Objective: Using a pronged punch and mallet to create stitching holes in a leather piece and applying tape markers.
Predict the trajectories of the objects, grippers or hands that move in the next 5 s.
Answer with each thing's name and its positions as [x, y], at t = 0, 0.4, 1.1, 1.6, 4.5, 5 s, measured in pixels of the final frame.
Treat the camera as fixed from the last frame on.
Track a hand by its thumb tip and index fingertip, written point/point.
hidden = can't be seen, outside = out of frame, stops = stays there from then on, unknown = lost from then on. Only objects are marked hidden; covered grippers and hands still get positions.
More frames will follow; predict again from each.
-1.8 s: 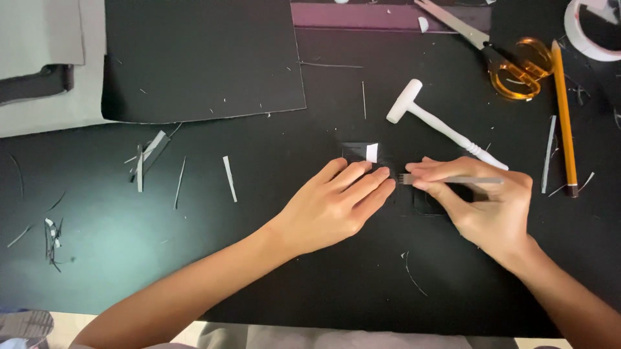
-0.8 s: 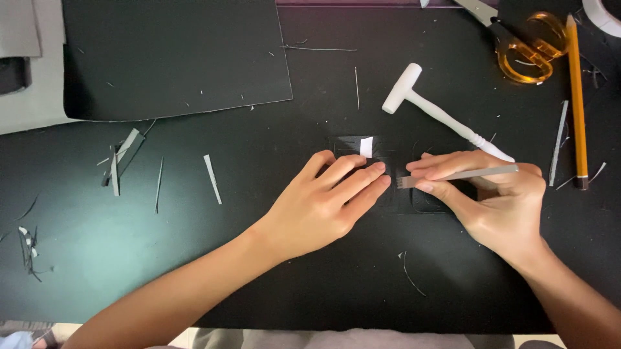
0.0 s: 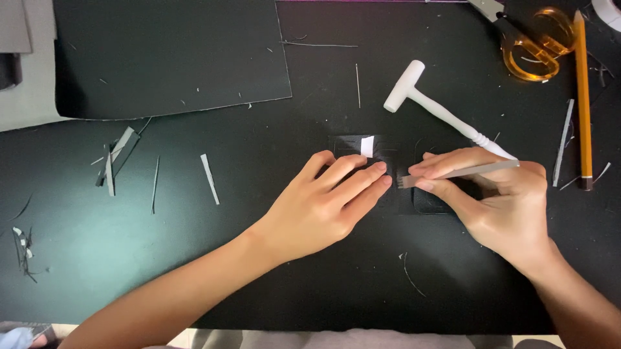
metal pronged stitching punch: [458, 173] [456, 174] [444, 183] [437, 191] [427, 187] [424, 178]
white mallet: [443, 114] [443, 114] [443, 114] [443, 114] [497, 164] [517, 164]
left hand: [369, 183]/[384, 180] [369, 183]/[383, 179] [370, 183]/[383, 178] [439, 201]/[442, 194] [426, 200]/[425, 191] [422, 196]/[422, 186]
right hand: [419, 178]/[419, 179] [417, 175]/[415, 181] [411, 177]/[411, 185] [426, 182]/[432, 195] [575, 224]/[573, 194] [569, 236]/[567, 214]

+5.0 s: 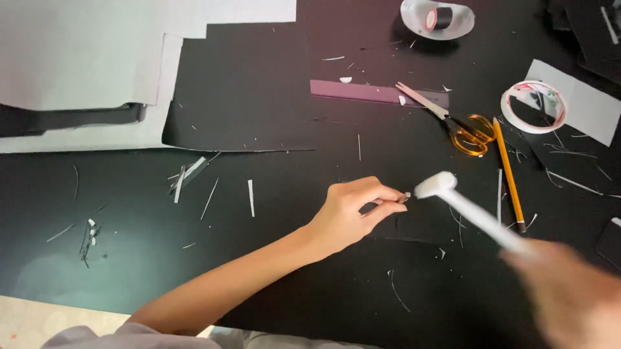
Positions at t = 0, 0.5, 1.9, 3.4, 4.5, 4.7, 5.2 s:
metal pronged stitching punch: [404, 198] [402, 200] [406, 205] [426, 198] stops
white mallet: [475, 214] [500, 213] [434, 158] stops
small black leather piece with white tape marker: [396, 216] [396, 216] [392, 209] [391, 196] stops
left hand: [403, 211]/[402, 202] [403, 210]/[401, 202] [374, 216]/[378, 208] stops
right hand: [517, 267]/[513, 250] [527, 269]/[515, 259] [391, 210]/[396, 204] [408, 203]/[407, 202] [409, 201]/[407, 199] [409, 200]/[404, 200] [408, 198]/[402, 201]

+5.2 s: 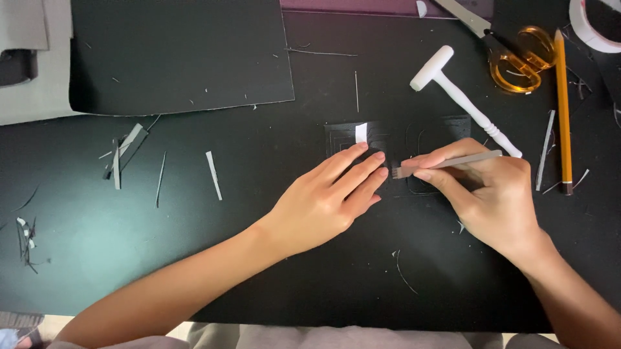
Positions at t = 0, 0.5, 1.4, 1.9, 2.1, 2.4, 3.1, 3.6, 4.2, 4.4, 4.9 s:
metal pronged stitching punch: [447, 163] [445, 161] [430, 175] [436, 186] [433, 175] [430, 175] [423, 173] [421, 173] [426, 168] [426, 173] [416, 173]
white mallet: [464, 102] [464, 102] [464, 102] [464, 102] [464, 102] [483, 110] [516, 187] [553, 154] outside outside [493, 182]
left hand: [378, 193]/[381, 173] [378, 192]/[380, 173] [380, 191]/[385, 169] [432, 188]/[434, 184] [428, 182]/[431, 177] [423, 183]/[425, 180] [419, 184]/[421, 176] [415, 184]/[410, 182] [417, 185]/[415, 182] [419, 183]/[416, 180] [411, 182]/[415, 175]
right hand: [424, 167]/[415, 171] [418, 169]/[416, 165] [413, 172]/[410, 172] [434, 170]/[435, 143] [481, 134]/[502, 107] [512, 145]/[521, 121] [576, 231]/[569, 212] [611, 212]/[588, 197] [565, 216]/[561, 203] outside [542, 243]/[530, 218]

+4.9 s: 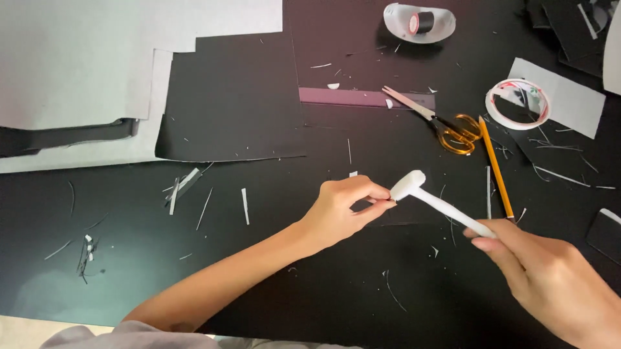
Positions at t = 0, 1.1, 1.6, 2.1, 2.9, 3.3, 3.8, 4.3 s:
white mallet: [444, 207] hidden [554, 207] [517, 206] [465, 206] [471, 206] [454, 209] [457, 201]
right hand: [487, 253]/[477, 235] [553, 236]/[556, 233] [513, 189]/[507, 203] [508, 255]/[497, 247] [488, 231]/[495, 267] [514, 246]/[499, 234] [525, 259]/[521, 245] [511, 246]/[506, 234]

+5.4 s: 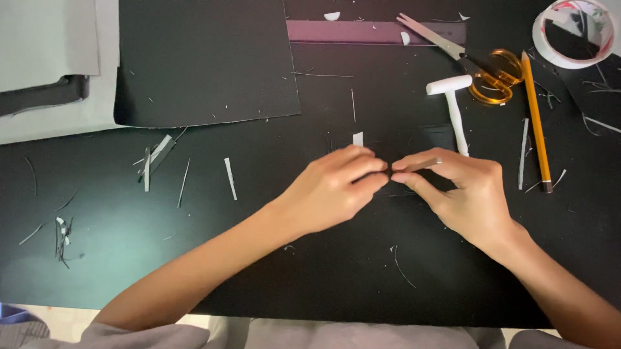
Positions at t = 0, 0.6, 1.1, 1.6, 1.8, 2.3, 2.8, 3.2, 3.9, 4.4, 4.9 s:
metal pronged stitching punch: [417, 167] [449, 165] [437, 171] [435, 172] [434, 173] [433, 173] [429, 176] [419, 179] [408, 175] stops
white mallet: [455, 116] [455, 116] [455, 116] [455, 116] [455, 116] [455, 116] [455, 116] [455, 116] [460, 120] [508, 158] [520, 178]
left hand: [377, 175]/[381, 178] [370, 186]/[374, 184] [365, 186]/[376, 182] [366, 186]/[376, 182] [366, 186]/[377, 182] [369, 185]/[376, 181] [369, 185]/[376, 180] [417, 192]/[419, 162] [406, 182]/[401, 181] stops
right hand: [397, 176]/[397, 170] [417, 174]/[424, 170] [407, 180]/[411, 175] [406, 181]/[409, 176] [406, 183]/[407, 178] [404, 180]/[405, 181] [401, 180]/[403, 179] [412, 183]/[409, 186] [493, 144]/[498, 143] [542, 198]/[528, 187] [569, 222]/[552, 230]

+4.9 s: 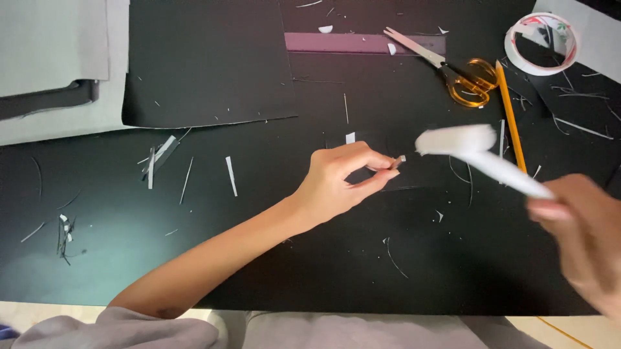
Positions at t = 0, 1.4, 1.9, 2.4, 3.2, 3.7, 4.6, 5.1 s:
metal pronged stitching punch: [397, 163] [393, 168] [394, 167] [393, 172] [398, 166] [396, 166] [431, 168] [449, 157]
white mallet: [497, 169] [557, 152] [569, 171] [477, 184] [439, 116] [421, 125] stops
left hand: [394, 174]/[390, 171] [391, 177]/[385, 177] [389, 177]/[385, 176] [388, 183]/[385, 180] [390, 178]/[394, 168] [345, 165]/[368, 167] [355, 176]/[365, 174] [358, 178]/[354, 177]
right hand: [540, 205]/[528, 216] [465, 190]/[451, 165] [554, 237]/[532, 212] [519, 223]/[515, 212] [454, 143]/[459, 136] [387, 170]/[388, 168] [401, 171]/[406, 170] [420, 161]/[431, 161]

